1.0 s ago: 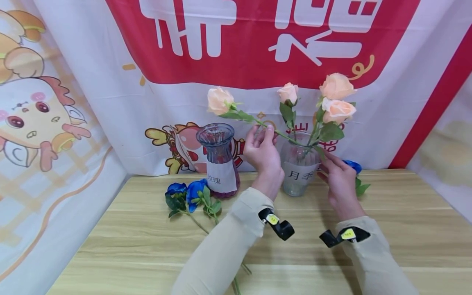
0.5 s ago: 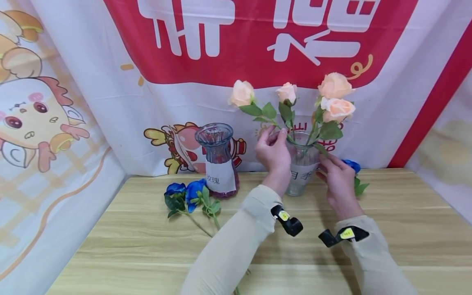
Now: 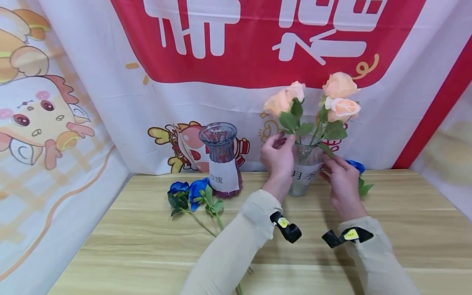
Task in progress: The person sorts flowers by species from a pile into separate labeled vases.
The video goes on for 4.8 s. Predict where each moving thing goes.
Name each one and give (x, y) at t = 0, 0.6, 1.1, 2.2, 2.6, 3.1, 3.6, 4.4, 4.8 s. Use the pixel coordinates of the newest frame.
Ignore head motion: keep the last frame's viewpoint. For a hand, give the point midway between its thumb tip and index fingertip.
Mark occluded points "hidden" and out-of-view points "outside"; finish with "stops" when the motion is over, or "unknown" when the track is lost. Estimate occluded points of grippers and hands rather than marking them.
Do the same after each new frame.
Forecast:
blue rose: (361, 186) (361, 186) (361, 186) (361, 186) (361, 186) (361, 186) (361, 186) (339, 197) (336, 198)
left hand: (286, 134) (270, 139) (226, 132) (206, 130) stops
right hand: (321, 152) (321, 152) (321, 152) (349, 162) (363, 184) (354, 198) (353, 200) stops

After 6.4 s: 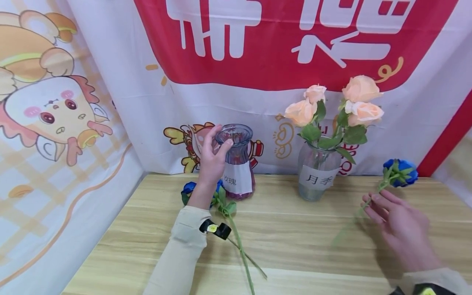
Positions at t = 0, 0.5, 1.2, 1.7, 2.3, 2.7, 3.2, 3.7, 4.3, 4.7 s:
blue rose: (382, 188) (383, 177) (384, 169) (371, 163) (349, 154) (335, 150) (321, 142) (313, 121) (267, 102) (264, 106)
right hand: (370, 190) (356, 181) (347, 166) (333, 158) (313, 145) (299, 142) (283, 134) (279, 125) (250, 124) (247, 128)

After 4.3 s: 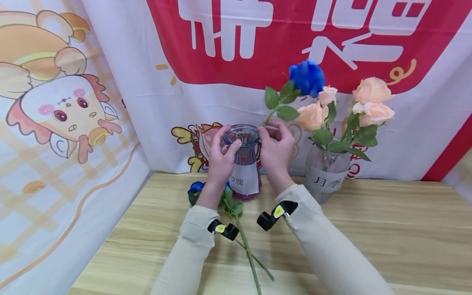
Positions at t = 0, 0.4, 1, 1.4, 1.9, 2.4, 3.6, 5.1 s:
blue rose: (282, 102) (278, 107) (262, 124) stops
blue rose: (235, 214) (235, 214) (235, 214) (235, 214) (235, 214) (235, 214) (237, 211) (173, 152)
left hand: (230, 132) (230, 132) (230, 132) (229, 131) (204, 156) (202, 202) (237, 217) (188, 159)
right hand: (259, 125) (256, 128) (259, 154) (256, 159) stops

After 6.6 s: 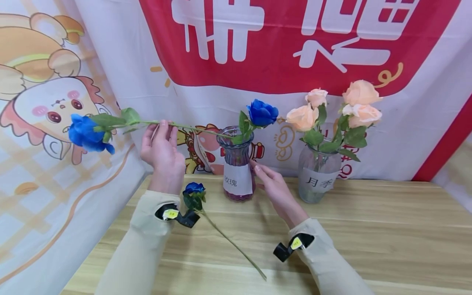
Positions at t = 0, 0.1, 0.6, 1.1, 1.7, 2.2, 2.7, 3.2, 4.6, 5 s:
blue rose: (133, 123) (136, 119) (164, 108) (201, 119) (210, 123) stops
left hand: (159, 121) (163, 119) (192, 116) (216, 129) (209, 154) (188, 188) (193, 207) (203, 209) stops

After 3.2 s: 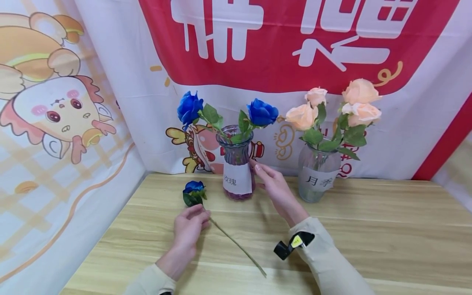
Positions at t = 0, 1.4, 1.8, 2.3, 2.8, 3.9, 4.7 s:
dark blue rose: (205, 212) (204, 204) (208, 204) (206, 200) (186, 181) (140, 138) (156, 117)
left hand: (203, 208) (202, 207) (204, 207) (203, 203) (191, 183) (160, 133) (177, 120)

